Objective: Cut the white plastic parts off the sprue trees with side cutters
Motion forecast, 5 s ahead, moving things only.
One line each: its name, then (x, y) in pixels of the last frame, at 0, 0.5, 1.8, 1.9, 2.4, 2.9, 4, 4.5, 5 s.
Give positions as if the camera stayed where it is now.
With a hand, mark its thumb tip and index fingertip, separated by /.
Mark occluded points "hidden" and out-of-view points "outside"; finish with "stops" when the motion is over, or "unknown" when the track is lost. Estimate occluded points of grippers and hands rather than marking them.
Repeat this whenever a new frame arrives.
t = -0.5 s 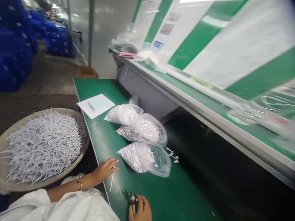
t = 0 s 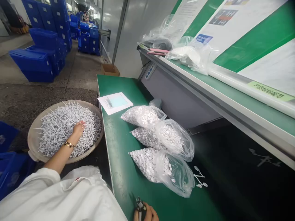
black side cutters: (139, 207) (140, 206) outside outside outside outside (145, 210) (145, 211) (146, 213)
white plastic sprue tree: (200, 177) (200, 177) (200, 177) (204, 173) (212, 196) (165, 214) (153, 215) (153, 215) (153, 218)
left hand: (83, 123)/(84, 120) (69, 112)/(70, 109) (205, 196)/(214, 189) (209, 195)/(214, 188) (208, 200)/(211, 200) (159, 211)/(160, 204) (152, 204)/(150, 201) (152, 204)/(151, 203) (152, 205)/(151, 205)

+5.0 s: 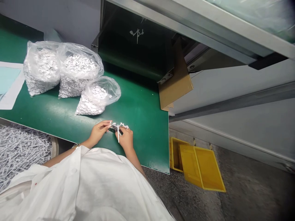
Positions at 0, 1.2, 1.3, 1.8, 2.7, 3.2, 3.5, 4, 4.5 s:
black side cutters: (116, 130) (111, 137) (111, 136) (111, 136) (114, 137) (120, 128) (117, 129) stops
white plastic sprue tree: (118, 128) (118, 124) (118, 124) (118, 124) (118, 122) (107, 117) (107, 120) stops
small white plastic part: hidden (102, 113) (96, 104) (83, 80) hidden hidden hidden hidden hidden
left hand: (110, 126)/(111, 126) (102, 115)/(102, 109) (99, 107)/(96, 99) (84, 84)/(81, 77) (113, 120)/(118, 120) (114, 122)/(112, 121) (114, 124)/(113, 124) stops
right hand: (117, 132)/(116, 127) (115, 136)/(113, 136) (115, 136)/(113, 136) (114, 136)/(113, 135) (115, 136)/(114, 134) (121, 131)/(121, 127) stops

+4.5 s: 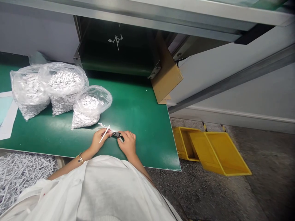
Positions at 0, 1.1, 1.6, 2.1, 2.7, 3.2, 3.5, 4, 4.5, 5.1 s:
white plastic sprue tree: (106, 130) (106, 129) (106, 132) (105, 128) (109, 131) (107, 133) (107, 133) (107, 133) (104, 131) (111, 124)
small round white plastic part: hidden hidden hidden hidden hidden (72, 112) (75, 110) (85, 103) hidden hidden
left hand: (112, 133)/(112, 133) (112, 133)/(112, 133) (112, 134)/(112, 134) (112, 134)/(112, 133) (115, 139)/(115, 138) (74, 115)/(74, 113) (75, 110)/(74, 110) (86, 106)/(87, 102) (105, 139)/(105, 136) (109, 132)/(108, 130)

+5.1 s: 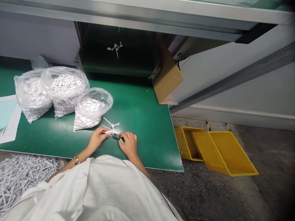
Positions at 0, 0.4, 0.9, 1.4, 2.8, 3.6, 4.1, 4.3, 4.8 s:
white plastic sprue tree: (112, 126) (115, 128) (114, 128) (114, 128) (116, 130) (114, 131) (119, 125) stops
small flat white plastic part: hidden hidden hidden hidden hidden hidden (110, 138) (110, 139) (34, 96)
left hand: (110, 134)/(110, 131) (114, 137)/(113, 135) (114, 137)/(112, 135) (113, 137)/(112, 135) (113, 139)/(113, 136) (111, 139)/(112, 136) (110, 139)/(112, 136) (111, 140)/(113, 137) (42, 93)/(36, 88)

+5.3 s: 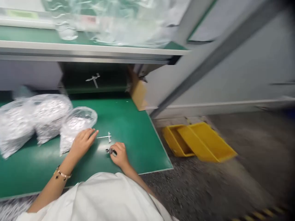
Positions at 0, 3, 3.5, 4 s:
black side cutters: (112, 152) hidden (105, 162) (106, 156)
left hand: (89, 138)/(94, 132) outside unknown

